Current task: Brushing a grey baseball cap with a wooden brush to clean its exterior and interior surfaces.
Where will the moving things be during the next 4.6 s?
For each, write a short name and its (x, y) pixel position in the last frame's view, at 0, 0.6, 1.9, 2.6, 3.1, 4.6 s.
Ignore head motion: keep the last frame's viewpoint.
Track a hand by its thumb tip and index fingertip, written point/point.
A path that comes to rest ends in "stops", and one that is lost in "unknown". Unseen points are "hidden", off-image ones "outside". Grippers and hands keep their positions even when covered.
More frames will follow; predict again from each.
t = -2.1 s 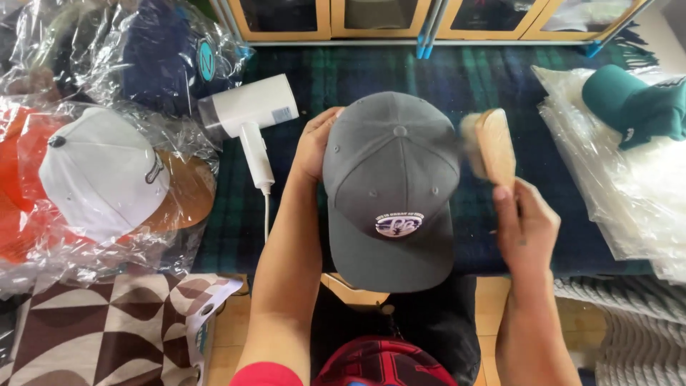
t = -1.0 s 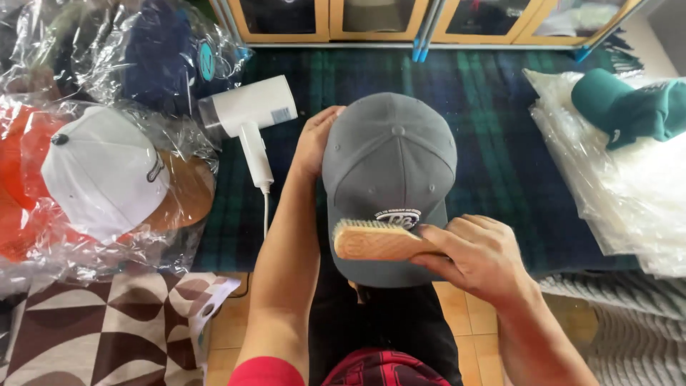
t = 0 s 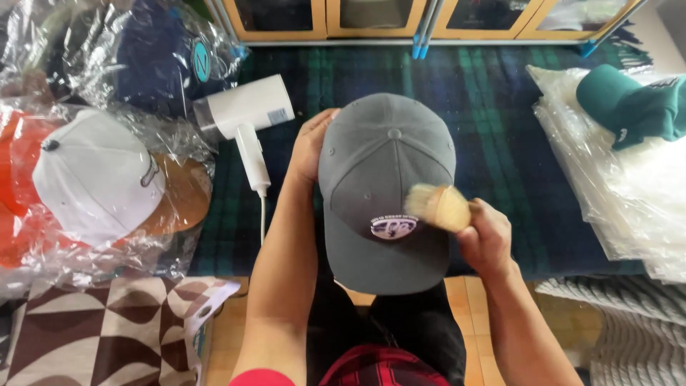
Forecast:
grey baseball cap: (387, 190) (389, 189) (386, 188) (387, 188) (388, 188) (385, 171)
wooden brush: (443, 209) (470, 125) (464, 274) (427, 292) (298, 246) (350, 223)
left hand: (338, 112)/(351, 113) (337, 112)/(351, 111) (435, 304)/(442, 256) (401, 311)/(408, 274) (271, 264)/(279, 238) (321, 232)/(309, 214)
right hand: (465, 227)/(459, 218) (482, 156)/(474, 174) (468, 208)/(455, 202) (469, 213)/(443, 204) (472, 214)/(445, 205) (390, 96)/(384, 86)

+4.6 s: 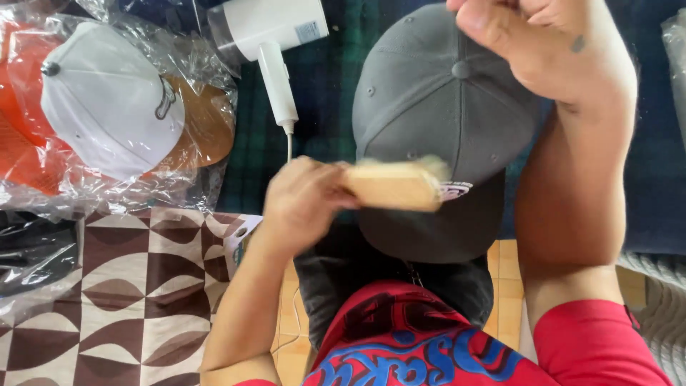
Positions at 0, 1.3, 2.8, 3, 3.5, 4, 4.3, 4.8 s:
grey baseball cap: (442, 131) (444, 141) (440, 149) stops
wooden brush: (388, 187) (452, 174) (369, 39) outside (344, 50) (330, 134) (291, 32) outside
left hand: (353, 194)/(339, 172) (386, 184)/(388, 137) (390, 35)/(346, 55) outside (308, 64)/(307, 81) (322, 157)/(317, 134) (318, 124)/(333, 78) (369, 94)/(366, 49)
right hand: (466, 15)/outside outside/(452, 9) outside outside (533, 5)/(511, 22) (530, 10)/(513, 25) (550, 52)/outside outside

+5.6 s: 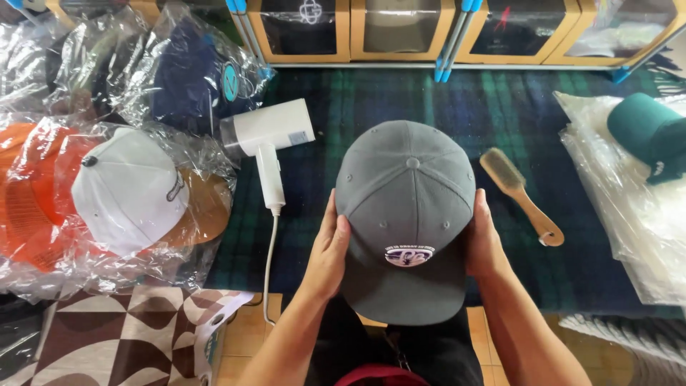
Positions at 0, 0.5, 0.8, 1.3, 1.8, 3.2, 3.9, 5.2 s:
grey baseball cap: (405, 218) (401, 86) (399, 70) (399, 69) (400, 65) (412, 212) (398, 183) (408, 182)
wooden brush: (517, 193) (517, 193) (517, 193) (517, 193) (517, 193) hidden (513, 176) (383, 152)
left hand: (343, 214)/(333, 188) (349, 78)/(343, 75) (347, 70)/(347, 73) (350, 87)/(349, 81) (357, 36)/(360, 62) (334, 199)/(354, 203) (331, 179)/(327, 157) (373, 218)/(368, 185)
right hand: (477, 197)/(449, 181) (464, 47)/(438, 51) (459, 41)/(433, 47) (452, 35)/(439, 46) (443, 26)/(437, 44) (462, 174)/(450, 161) (518, 205)/(527, 168) (405, 169)/(409, 147)

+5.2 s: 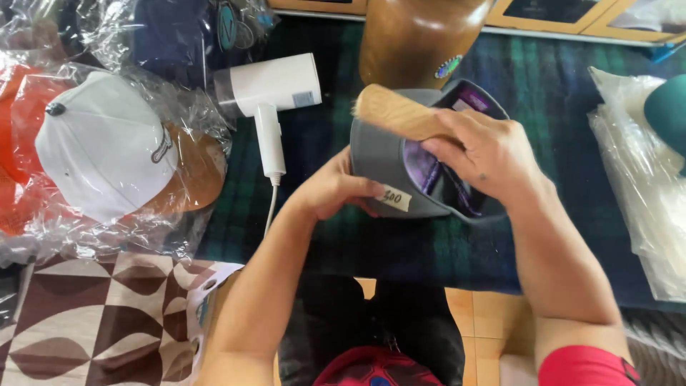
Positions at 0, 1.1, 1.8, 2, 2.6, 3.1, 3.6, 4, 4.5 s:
wooden brush: (403, 116) (436, 83) (377, 173) (460, 76) (395, 156) (369, 183) (391, 134) (411, 112) (402, 129)
left hand: (384, 190)/(381, 153) (392, 194)/(387, 173) (388, 192)/(384, 180) (385, 192)/(382, 178) (386, 192)/(387, 180) (379, 198)/(376, 187) (382, 200)/(380, 188) (384, 199)/(381, 187) (382, 195)/(379, 181)
right hand: (429, 138)/(436, 112) (439, 125)/(453, 114) (408, 182)/(408, 170) (460, 128)/(471, 120) (428, 178)/(431, 167) (405, 187)/(404, 175) (423, 161)/(427, 156) (446, 144)/(450, 143) (437, 152)/(439, 147)

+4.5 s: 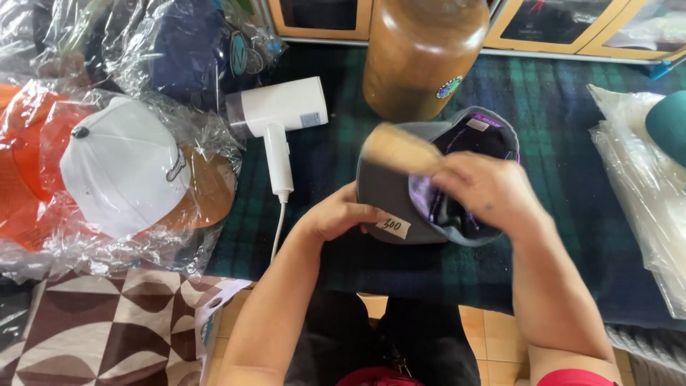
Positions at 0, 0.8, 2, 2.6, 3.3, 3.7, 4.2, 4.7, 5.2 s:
wooden brush: (406, 153) (374, 204) (436, 134) (435, 143) (414, 182) (404, 194) (403, 225) (415, 278) (417, 212)
left hand: (387, 217)/(384, 203) (388, 218)/(385, 206) (386, 217)/(385, 197) (362, 154)/(364, 176) (388, 138)/(384, 154) (392, 142)/(381, 161) (394, 150)/(385, 166) (394, 152)/(397, 159) (394, 154)/(402, 157)
right hand: (440, 176)/(442, 170) (409, 206)/(410, 195) (453, 169)/(461, 165) (464, 169)/(468, 155) (446, 211)/(446, 190) (437, 223)/(437, 198) (437, 248)/(431, 226) (448, 283)/(438, 258) (456, 237)/(451, 210)

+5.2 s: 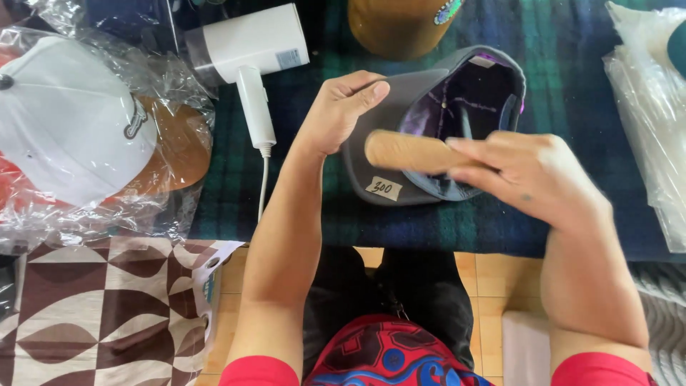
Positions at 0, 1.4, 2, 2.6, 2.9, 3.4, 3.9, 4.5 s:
grey baseball cap: (437, 125) (436, 124) (435, 118) (435, 135) (431, 135) (443, 147) (438, 139) (454, 157)
wooden brush: (414, 153) (434, 216) (396, 206) (487, 155) (433, 181) (485, 159) (423, 156) (461, 162)
left hand: (387, 86)/(396, 90) (386, 87)/(401, 80) (384, 95)/(383, 105) (398, 211)/(357, 164) (399, 212)/(368, 167) (392, 214)/(369, 160) (387, 219)/(361, 164) (390, 221)/(368, 164)
right hand: (457, 179)/(452, 150) (475, 224)/(458, 195) (439, 216)/(427, 199) (527, 208)/(535, 167) (479, 218)/(464, 186) (520, 198)/(505, 165) (466, 201)/(450, 172) (487, 203)/(469, 169)

